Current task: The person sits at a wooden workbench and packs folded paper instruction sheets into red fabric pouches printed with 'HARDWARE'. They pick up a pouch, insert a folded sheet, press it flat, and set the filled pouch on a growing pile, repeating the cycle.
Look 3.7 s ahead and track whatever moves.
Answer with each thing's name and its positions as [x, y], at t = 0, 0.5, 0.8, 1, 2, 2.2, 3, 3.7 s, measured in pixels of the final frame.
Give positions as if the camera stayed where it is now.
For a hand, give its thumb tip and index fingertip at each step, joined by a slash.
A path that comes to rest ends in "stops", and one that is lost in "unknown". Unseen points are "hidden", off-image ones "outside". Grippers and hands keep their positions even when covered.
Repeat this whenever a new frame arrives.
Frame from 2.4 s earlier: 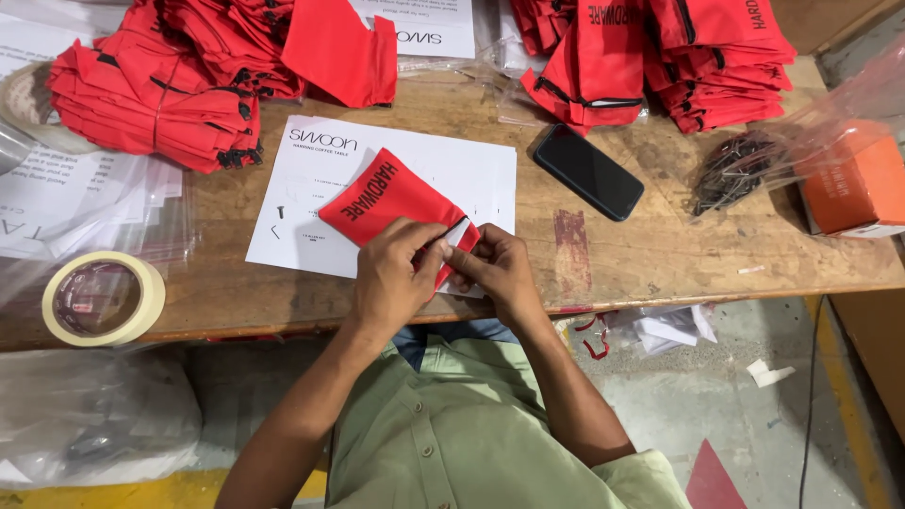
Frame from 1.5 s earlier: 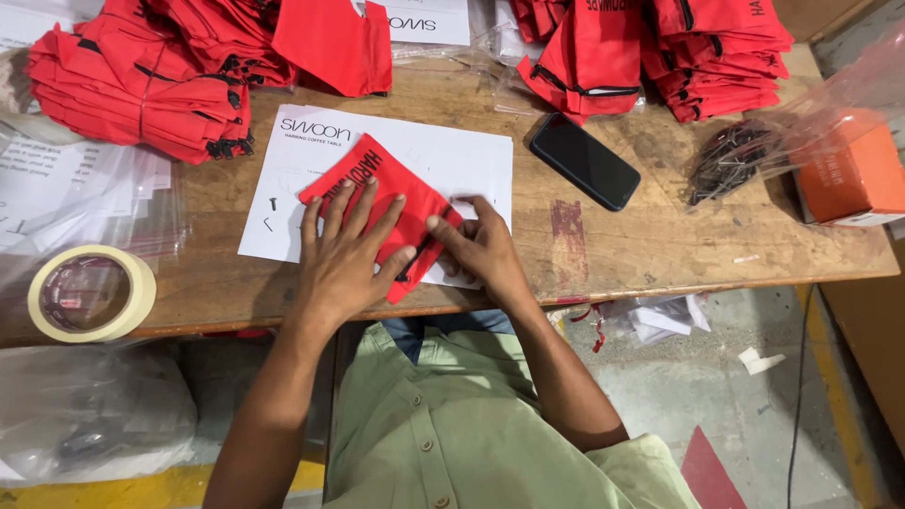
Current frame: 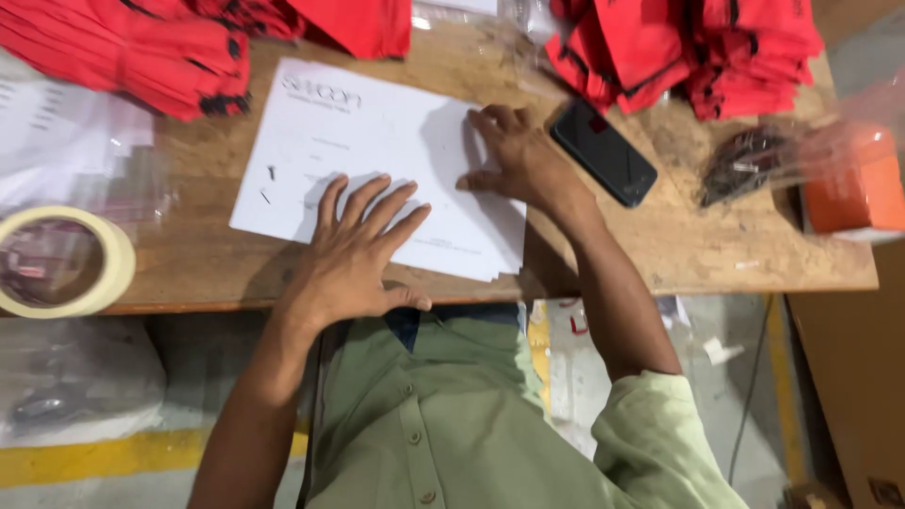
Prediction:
Swoon coffee table instruction sheet: [385, 170] [391, 169] [395, 171] [400, 170] [396, 171] [399, 171] [417, 165] [399, 156]
left hand: [430, 309]/[423, 206] [494, 306]/[480, 227] [505, 277]/[473, 203] [496, 267]/[473, 201] [492, 266]/[468, 198] [494, 266]/[467, 197] [478, 261]/[473, 203] [453, 245]/[468, 210]
right hand: [460, 193]/[467, 120] [461, 199]/[487, 128] [454, 191]/[488, 129] [454, 189]/[490, 127] [469, 180]/[505, 137] [477, 169]/[490, 135] [523, 130]/[508, 130] [533, 201]/[554, 124]

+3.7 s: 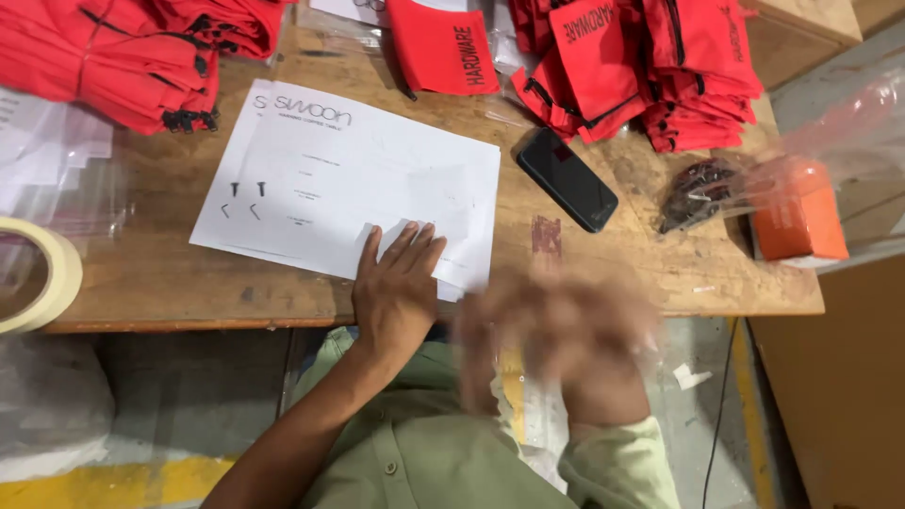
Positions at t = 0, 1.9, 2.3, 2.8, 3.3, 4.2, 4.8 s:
Swoon coffee table instruction sheet: [373, 187] [367, 187] [380, 209] [330, 151] [413, 215] [445, 260] [429, 243]
Swoon care text sheet: [351, 9] outside [407, 67] [461, 211] [421, 239] hidden hidden
left hand: [427, 272]/[441, 238] [420, 261]/[421, 232] [374, 241]/[374, 218] [279, 238]/[263, 197] [484, 298]/[497, 262] [434, 261]/[418, 210] [347, 178]/[331, 123]
right hand: [502, 237]/[520, 165] outside [570, 165]/[561, 147] [539, 277]/[540, 276] [527, 276]/[529, 266] [541, 259]/[561, 202] [531, 265]/[550, 218]

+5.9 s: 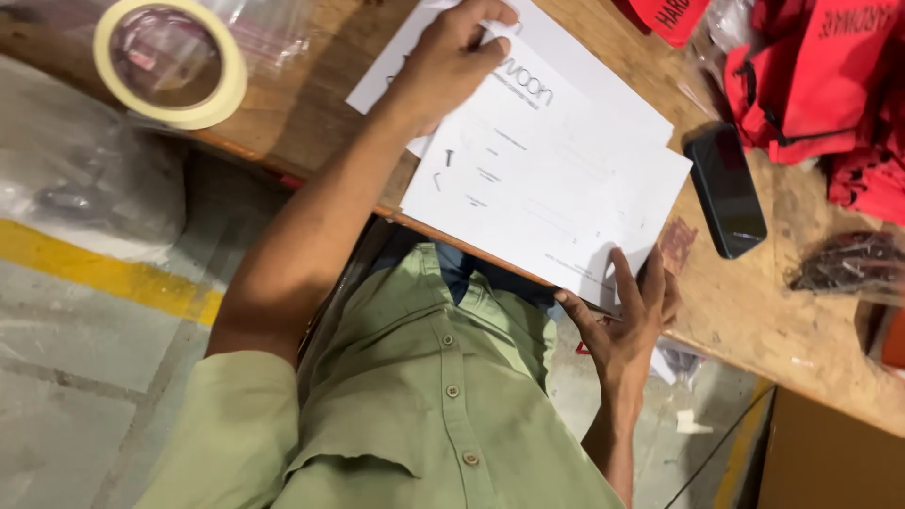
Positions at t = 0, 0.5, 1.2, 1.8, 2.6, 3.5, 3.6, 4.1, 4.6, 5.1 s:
Swoon coffee table instruction sheet: [544, 177] [535, 176] [545, 168] [556, 162] [548, 164] [578, 153] [582, 154] [536, 122] stops
left hand: [507, 46]/[513, 22] [504, 46]/[507, 28] [490, 47]/[506, 20] [499, 52]/[522, 32] [488, 38]/[501, 24] [491, 21]/[504, 5] [493, 24]/[505, 8] [489, 7]/[506, 1] [484, 14]/[507, 9] [495, 24]/[515, 15]
right hand: [553, 302]/[613, 261] [563, 312]/[614, 263] [629, 283]/[699, 247] [628, 248]/[686, 227] [590, 265]/[652, 222] [641, 223]/[645, 212] [623, 211]/[625, 206] [542, 224]/[547, 162] [534, 224]/[536, 164] [530, 223]/[532, 170]

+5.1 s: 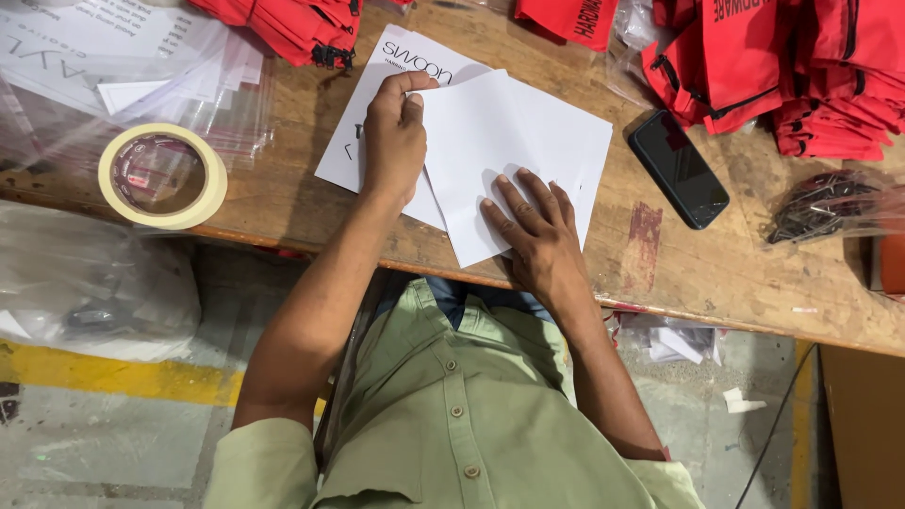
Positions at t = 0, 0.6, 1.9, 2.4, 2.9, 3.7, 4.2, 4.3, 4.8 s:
Swoon coffee table instruction sheet: [474, 163] [478, 168] [491, 137] [483, 134] [474, 147] stops
left hand: [418, 94]/[433, 82] [416, 101]/[426, 84] [427, 90]/[409, 40] [492, 245]/[491, 212] [486, 240]/[481, 217] [488, 244]/[497, 215] [497, 237]/[492, 214] [504, 223]/[497, 206] [500, 186]/[528, 156]
right hand: [499, 251]/[485, 205] [489, 163]/[498, 121] [525, 157]/[524, 167] [544, 170]/[548, 152] [523, 200]/[501, 167] [515, 203]/[496, 177] [550, 173]/[563, 126] [557, 174]/[554, 150] [543, 207]/[541, 177]

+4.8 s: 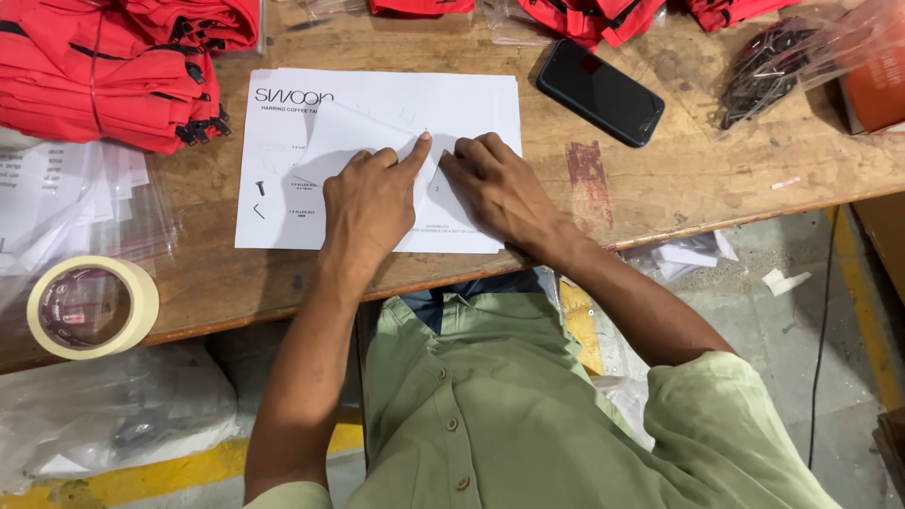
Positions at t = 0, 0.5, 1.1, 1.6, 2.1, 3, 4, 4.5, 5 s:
red HARDWARE pouch: [421, 6] [421, 6] [421, 6] [421, 6] [421, 6] outside [291, 99] [318, 140] [340, 149]
Swoon coffee table instruction sheet: [361, 153] [349, 150] [332, 149] [329, 141] [328, 155] [264, 224] [216, 192] [445, 129] [421, 135]
left hand: [410, 179]/[425, 137] [391, 189]/[423, 150] [415, 194]/[420, 169] [409, 195]/[415, 176] [413, 195]/[414, 179] [278, 222]/[284, 196] [235, 210]/[257, 195] [395, 183]/[382, 167] [411, 184]/[401, 170]
right hand: [461, 182]/[445, 154] [460, 162]/[429, 134] [393, 127]/[351, 102] [434, 146]/[405, 112] [414, 148]/[439, 142] outside [412, 94]/[388, 38] [483, 171]/[465, 158] [426, 172]/[414, 187]

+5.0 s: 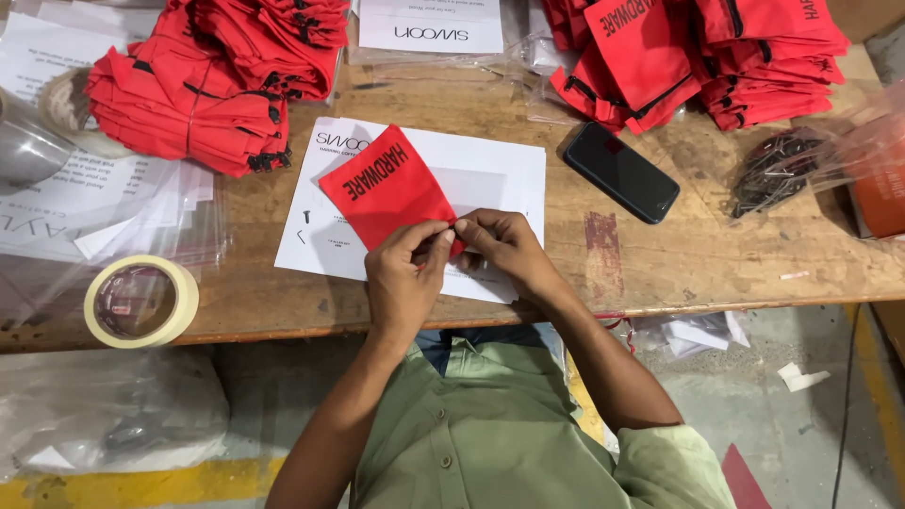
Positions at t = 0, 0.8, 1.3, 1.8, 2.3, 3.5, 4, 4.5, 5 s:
red HARDWARE pouch: [392, 198] [393, 199] [401, 212] [387, 219] [382, 220] [380, 204] [389, 193] [373, 204] [382, 211]
Swoon coffee table instruction sheet: [474, 201] [474, 201] [474, 201] [520, 236] [516, 237] [488, 268] [484, 268] [479, 260] [475, 263]
left hand: [449, 233]/[442, 221] [442, 238]/[438, 225] [429, 275]/[426, 253] [438, 233]/[433, 233] [440, 229]/[431, 230] [431, 214]/[426, 216] [445, 229]/[445, 219] [428, 252]/[430, 231] [419, 259]/[422, 237]
right hand: [462, 224]/[449, 237] [465, 230]/[457, 242] [476, 216]/[472, 217] [522, 268]/[522, 243] [506, 263]/[503, 244] [464, 303]/[455, 276] [458, 292]/[449, 265] [469, 271]/[453, 250] [464, 271]/[443, 269]

